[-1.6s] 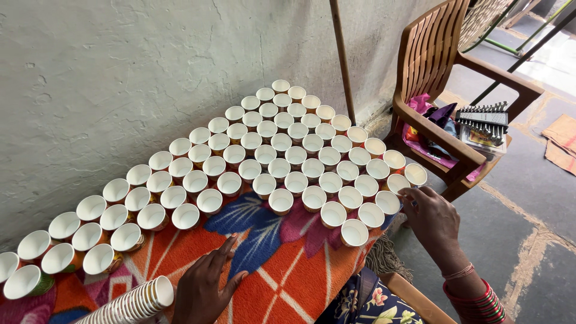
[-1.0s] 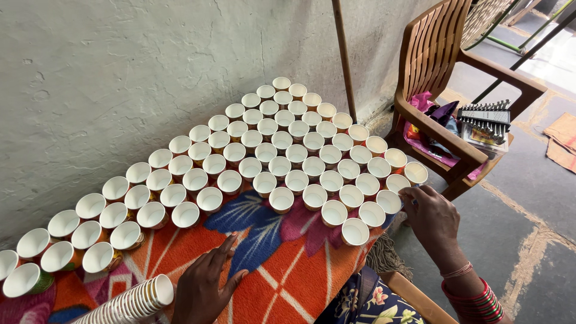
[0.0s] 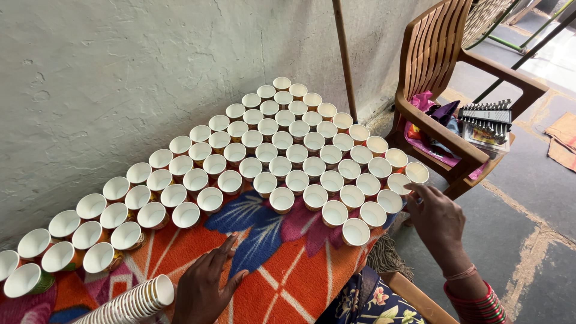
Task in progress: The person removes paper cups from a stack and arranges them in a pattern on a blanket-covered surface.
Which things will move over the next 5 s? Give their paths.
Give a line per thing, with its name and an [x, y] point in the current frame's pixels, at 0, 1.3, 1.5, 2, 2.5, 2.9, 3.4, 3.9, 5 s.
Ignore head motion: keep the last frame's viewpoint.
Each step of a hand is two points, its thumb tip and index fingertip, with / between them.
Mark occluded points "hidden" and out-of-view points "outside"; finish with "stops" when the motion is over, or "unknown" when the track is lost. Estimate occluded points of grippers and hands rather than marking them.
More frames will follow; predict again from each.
long stack of paper cups in plastic sleeve: [121, 308] [121, 308] [121, 308] outside outside outside outside outside outside
left hand: [245, 272]/[233, 232] [189, 267]/[189, 256] [148, 271]/[145, 263] outside/[98, 311] outside outside/[174, 308] outside/[177, 308] outside/[185, 307] outside/[187, 303]
right hand: [405, 197]/[408, 189] [259, 305]/[254, 300] [259, 305]/[254, 299] [265, 306]/[258, 300] [268, 302]/[260, 296] [274, 285]/[270, 278] [248, 321]/[250, 299] outside/[231, 303] [238, 321]/[243, 299]

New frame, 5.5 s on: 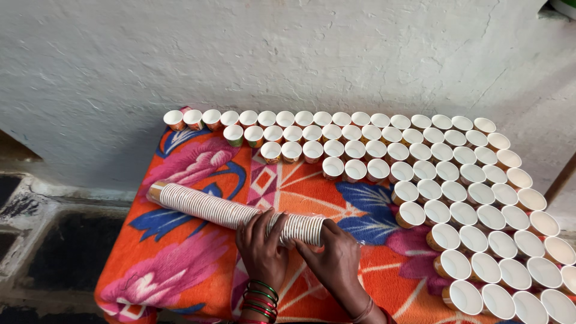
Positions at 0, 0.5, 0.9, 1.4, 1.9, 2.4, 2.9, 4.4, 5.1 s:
long stack of paper cups in plastic sleeve: [227, 212] [219, 208] [209, 203] [212, 180] [198, 193] [201, 198] stops
short stack of paper cups: [311, 230] [313, 231] [326, 240] [333, 245] [332, 247] [335, 250] [337, 242] [335, 249] [338, 255]
left hand: [288, 239]/[285, 214] [270, 233]/[282, 205] [258, 230]/[270, 203] [239, 228]/[257, 217] [216, 250]/[231, 231] [299, 245]/[307, 228] [334, 263]/[335, 226] [348, 260]/[333, 228] [350, 264]/[342, 229]
right hand: [296, 243]/[321, 242] [304, 240]/[320, 241] [323, 251]/[338, 251] [328, 256]/[341, 250] [328, 258]/[340, 252] [330, 259]/[342, 254] [341, 256]/[347, 246] [355, 255]/[353, 249] [363, 256]/[362, 250]

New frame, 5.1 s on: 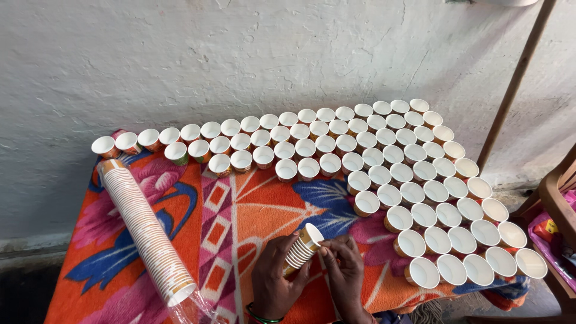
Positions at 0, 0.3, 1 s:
single paper cup: [309, 238] [333, 235] [374, 231]
right hand: [323, 250]/[321, 244] [344, 251]/[345, 244] [381, 250]/[382, 242]

